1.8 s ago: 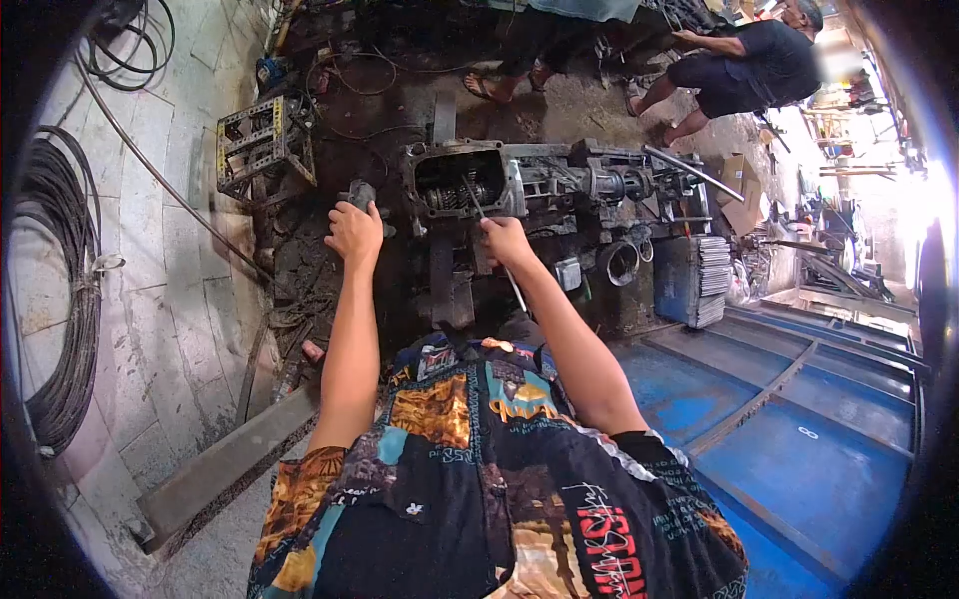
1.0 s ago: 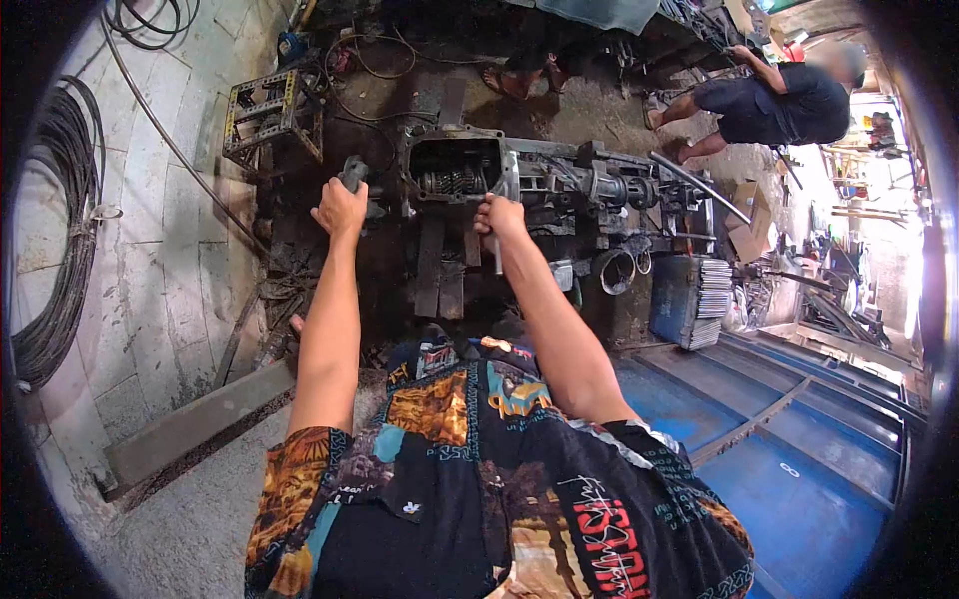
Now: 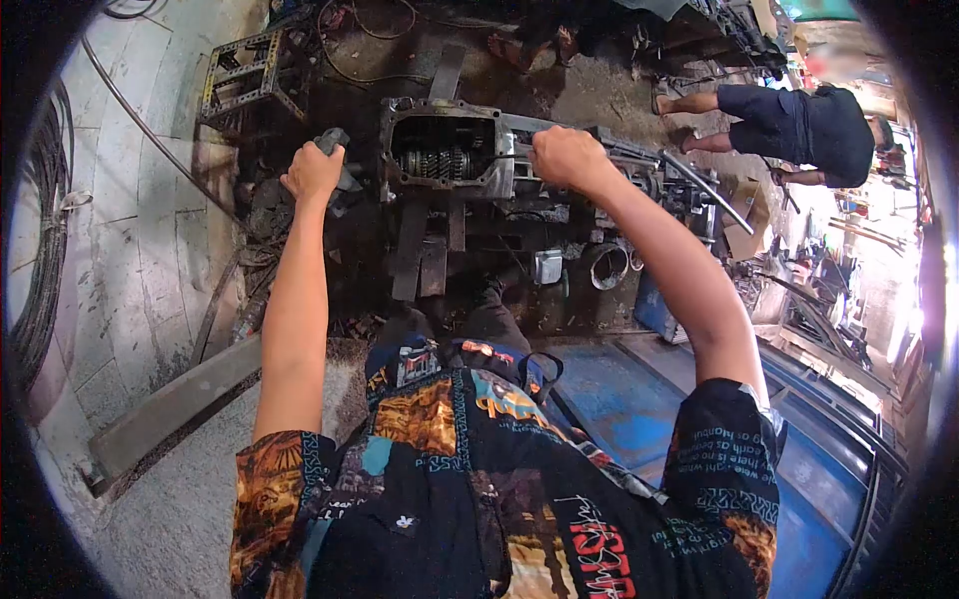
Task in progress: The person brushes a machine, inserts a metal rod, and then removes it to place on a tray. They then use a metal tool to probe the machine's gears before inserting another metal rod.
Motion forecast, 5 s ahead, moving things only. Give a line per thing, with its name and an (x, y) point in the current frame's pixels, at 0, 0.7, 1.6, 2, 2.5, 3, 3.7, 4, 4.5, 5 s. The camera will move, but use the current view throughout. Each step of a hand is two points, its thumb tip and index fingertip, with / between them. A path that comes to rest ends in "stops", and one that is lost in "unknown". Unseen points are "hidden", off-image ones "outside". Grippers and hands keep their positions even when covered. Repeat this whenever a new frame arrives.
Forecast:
thin metal rod: (521, 156) (506, 168) (604, 284) (606, 281) (605, 262) stops
dark gray rag: (331, 144) (329, 142) (390, 234) (417, 253) (425, 235) (425, 235) (425, 235) (425, 235) (425, 235) hidden
left hand: (338, 151)/(316, 155) (337, 146)/(315, 152) (405, 242)/(370, 234) (426, 253)/(398, 241) (430, 242)/(402, 217) (433, 248)/(405, 219) (535, 276)/(523, 250) (570, 274)/(567, 250) (598, 273)/(596, 248) (624, 253)/(617, 236)
right hand: (543, 155)/(546, 154) (534, 175)/(537, 177) (598, 269)/(594, 264) (596, 260)/(593, 256) (587, 237)/(584, 247) (586, 237)/(577, 242) (671, 260)/(660, 259) (681, 259)/(680, 249) (709, 237)/(711, 224) (708, 203)/(713, 190)

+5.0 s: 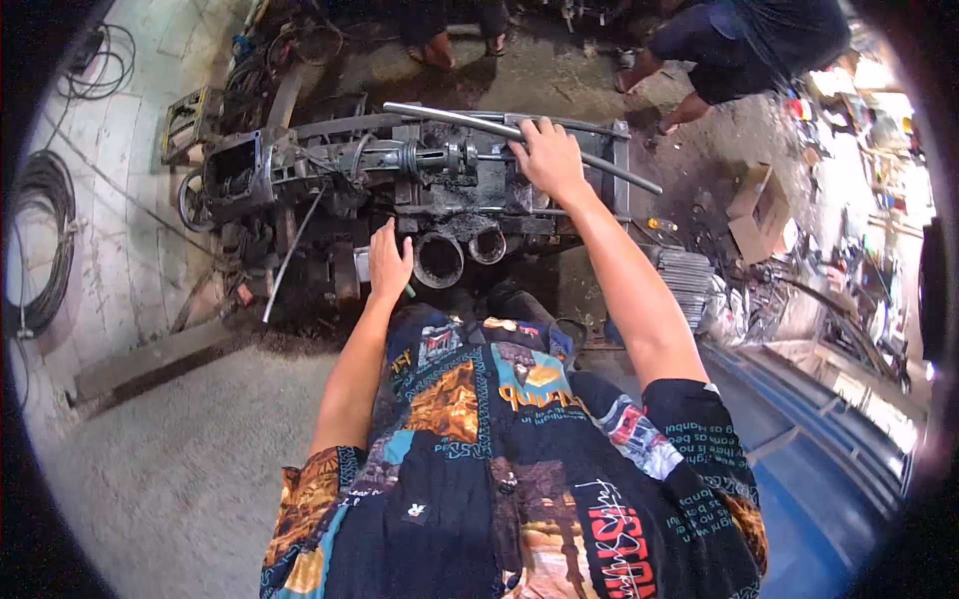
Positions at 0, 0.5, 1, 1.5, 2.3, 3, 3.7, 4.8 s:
long thick steel bar: (527, 138) (526, 136) (529, 138) (534, 138) (539, 138) (544, 139) (547, 139) (554, 141)
green-handled switch lever: (408, 288) (403, 284) (388, 265) stops
left hand: (406, 239)/(391, 219) (394, 279)/(390, 282) (390, 265)/(398, 280) (396, 269)/(389, 269) (400, 280)/(388, 273) stops
right hand: (512, 149)/(526, 129) (515, 146)/(525, 130) (516, 146)/(530, 131) (531, 148)/(539, 131) (531, 151)/(546, 136) (533, 150)/(549, 136) (539, 151)/(554, 136) (544, 152)/(560, 137)

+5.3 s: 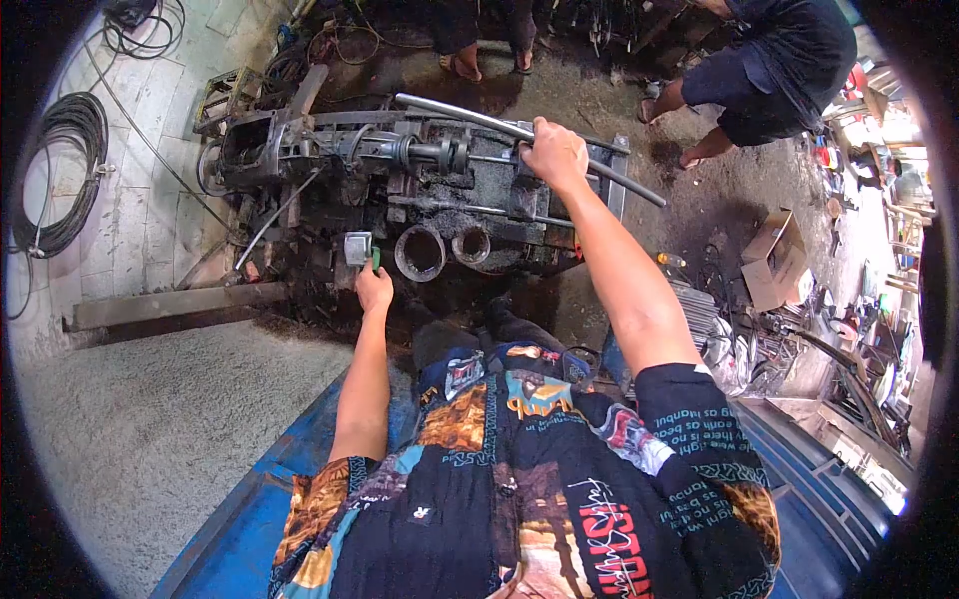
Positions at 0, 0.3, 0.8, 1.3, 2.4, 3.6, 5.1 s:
long thick steel bar: (538, 139) (538, 139) (540, 139) (544, 140) (548, 140) (558, 141) (570, 146)
left hand: (380, 267)/(371, 260) (380, 267)/(372, 259) (380, 267)/(372, 260) (381, 267)/(373, 259) (381, 267)/(372, 259) (381, 270)/(377, 269) (463, 136)/(460, 101)
right hand: (525, 147)/(541, 134) (526, 147)/(543, 134) (527, 146)/(544, 134) (530, 148)/(548, 136) (537, 149)/(553, 137) (551, 149)/(569, 139) (635, 195)/(643, 187)

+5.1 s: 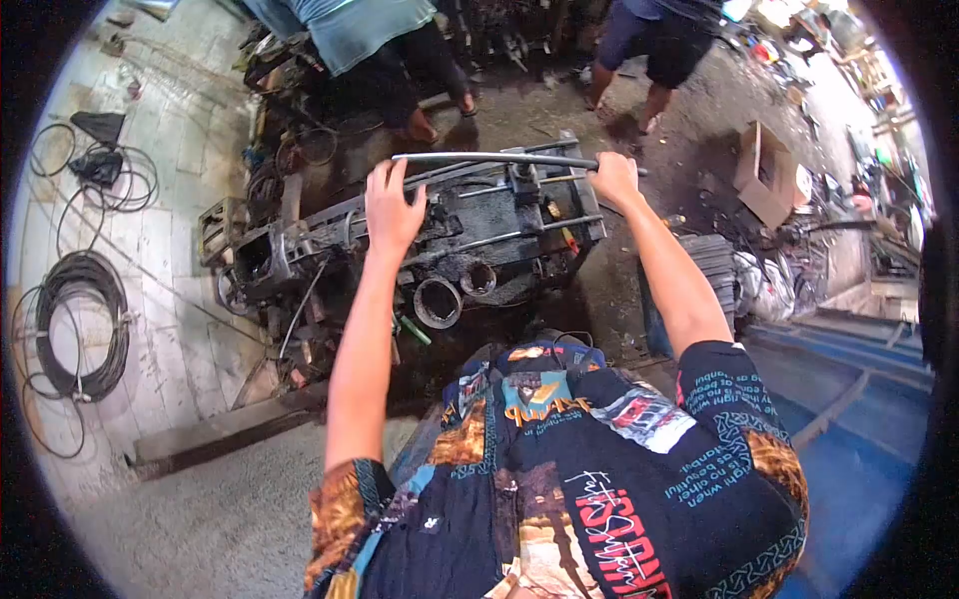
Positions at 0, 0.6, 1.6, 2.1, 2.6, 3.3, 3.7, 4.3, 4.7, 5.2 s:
long thick steel bar: (517, 159) (523, 158) (528, 156) (530, 156) (529, 155) (493, 168) (502, 164) (472, 166) (518, 162) (494, 173)
left hand: (421, 187)/(407, 161) (443, 160)/(436, 157) (449, 151)/(438, 157) (446, 156)/(444, 154) (449, 156)/(445, 157) (467, 229)/(457, 241) (484, 232)/(472, 245) (449, 280)/(467, 278) (405, 322)/(424, 314) (409, 326)/(425, 319)
right hand: (589, 173)/(594, 163) (600, 171)/(605, 167) (599, 160)/(600, 161) (599, 162)/(599, 162) (599, 167)/(601, 163) (533, 105)/(533, 103) (531, 107)/(516, 98) (450, 175)/(437, 166) (523, 217)/(537, 202) (487, 144)/(497, 126)

